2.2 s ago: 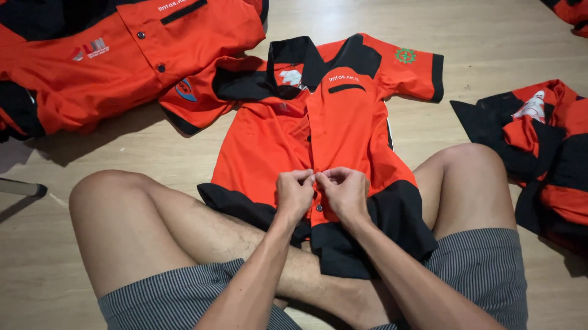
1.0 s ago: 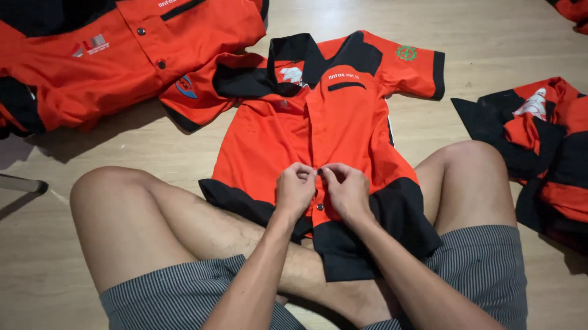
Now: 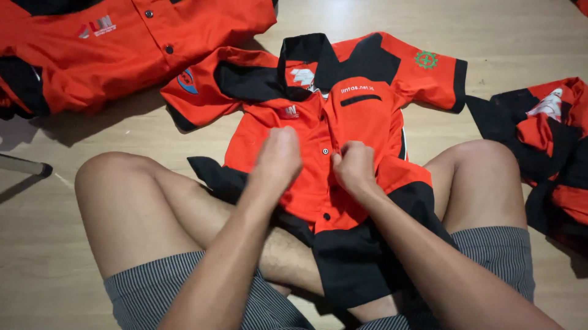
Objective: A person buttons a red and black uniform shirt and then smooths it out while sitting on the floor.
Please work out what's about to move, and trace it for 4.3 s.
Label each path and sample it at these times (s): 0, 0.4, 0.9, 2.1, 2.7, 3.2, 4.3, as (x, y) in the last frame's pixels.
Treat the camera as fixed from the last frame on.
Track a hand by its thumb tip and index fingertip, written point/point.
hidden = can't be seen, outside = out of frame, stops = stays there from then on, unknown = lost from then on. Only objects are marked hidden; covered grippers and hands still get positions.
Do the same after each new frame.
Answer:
left hand: (288, 148)/(292, 147) (323, 155)/(322, 153) (324, 140)/(326, 136) (324, 144)/(323, 140) (321, 146)/(322, 141) (322, 149)/(319, 146) (327, 148)/(324, 148)
right hand: (334, 154)/(340, 155) (333, 155)/(338, 149) (335, 142)/(339, 134) (334, 152)/(336, 140) (330, 153)/(330, 141) (327, 152)/(332, 144) (322, 158)/(328, 153)

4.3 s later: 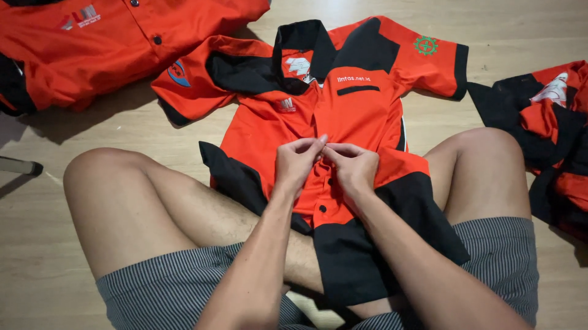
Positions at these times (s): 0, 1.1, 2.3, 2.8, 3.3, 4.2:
left hand: (326, 140)/(323, 140) (319, 150)/(317, 139) (315, 152)/(314, 145) (320, 151)/(317, 141) (319, 153)/(318, 148) (319, 157)/(320, 147)

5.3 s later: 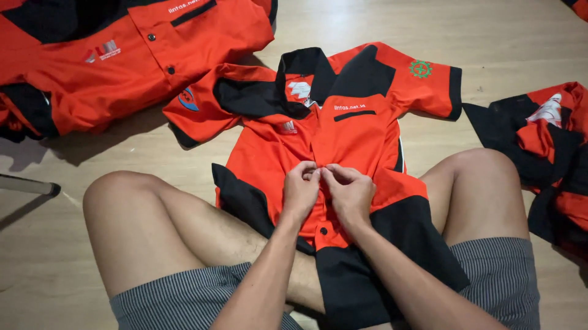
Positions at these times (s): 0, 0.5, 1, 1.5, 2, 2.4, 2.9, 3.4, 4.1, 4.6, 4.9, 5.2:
red and black uniform shirt: (322, 174) (323, 173) (322, 175) (323, 174) (324, 172) (324, 171) (325, 172) (324, 173) (324, 172) (327, 174) (318, 190) (317, 193)
left hand: (319, 172)/(319, 166) (322, 169)/(319, 166) (317, 173)/(317, 169) (322, 167)/(319, 165) (319, 168)/(317, 165) (322, 171)/(319, 166) (323, 173)/(320, 168) (321, 172)/(321, 166) (297, 166)/(299, 167) (229, 174)/(235, 179) (222, 201)/(220, 179) (277, 165)/(289, 167)
right hand: (323, 172)/(328, 164) (324, 175)/(328, 165) (322, 174)/(325, 165) (328, 170)/(332, 163) (326, 166)/(326, 160) (328, 168)/(330, 160) (327, 169)/(330, 162) (323, 168)/(330, 161) (338, 171)/(343, 157) (328, 181)/(345, 167) (320, 199)/(346, 199) (319, 170)/(329, 169)

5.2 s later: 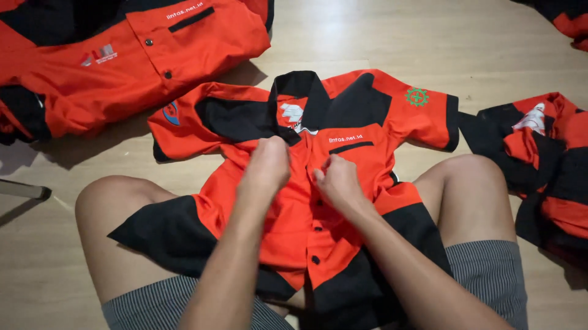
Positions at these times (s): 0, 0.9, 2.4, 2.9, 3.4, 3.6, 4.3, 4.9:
left hand: (275, 166)/(287, 168) (307, 168)/(307, 165) (311, 153)/(310, 149) (312, 151)/(310, 147) (314, 164)/(313, 161) stops
right hand: (316, 172)/(326, 171) (313, 169)/(325, 151) (317, 157)/(325, 151) (315, 159)/(321, 154) (314, 168)/(322, 163) (314, 167)/(323, 162) (321, 165)/(323, 165) (316, 167)/(323, 162)

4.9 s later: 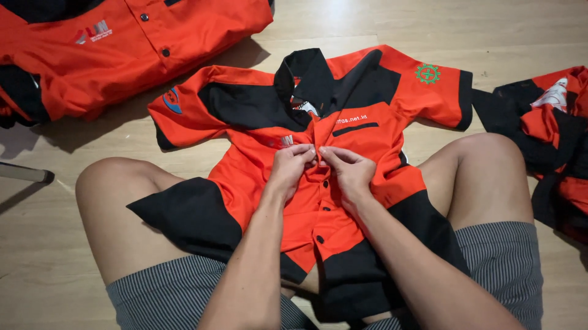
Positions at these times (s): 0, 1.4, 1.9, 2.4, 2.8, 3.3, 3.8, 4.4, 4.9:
red and black uniform shirt: (321, 180) (321, 182) (321, 182) (320, 183) (321, 183) (320, 183) (320, 183) (320, 186) (317, 205)
left hand: (315, 151)/(316, 145) (316, 151)/(315, 146) (315, 157)/(312, 147) (316, 153)/(318, 147) (318, 156)/(318, 151) (313, 157)/(314, 153) (311, 156)/(316, 151) (315, 154)/(308, 152) (294, 200)/(288, 166)
right hand: (319, 150)/(326, 145) (317, 154)/(322, 148) (318, 155)/(321, 150) (325, 156)/(322, 151) (322, 155)/(323, 149) (317, 156)/(323, 149) (322, 156)/(323, 150) (331, 157)/(322, 150) (319, 192)/(334, 182)

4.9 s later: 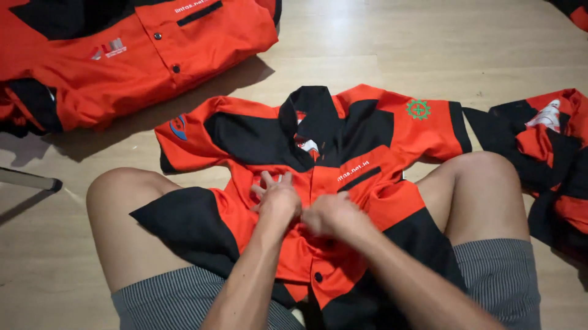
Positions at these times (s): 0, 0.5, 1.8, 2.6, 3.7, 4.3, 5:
red and black uniform shirt: (319, 216) (320, 209) (319, 207) (319, 204) (322, 209) stops
left hand: (296, 211)/(291, 177) (300, 158)/(299, 153) (302, 151)/(306, 148) (302, 126)/(301, 124) (313, 166)/(313, 158) stops
right hand: (321, 203)/(335, 194) (316, 166)/(334, 151) (307, 146)/(325, 140) (307, 136)/(313, 122) (312, 169)/(322, 159) (313, 171)/(322, 161) (325, 164)/(324, 149)

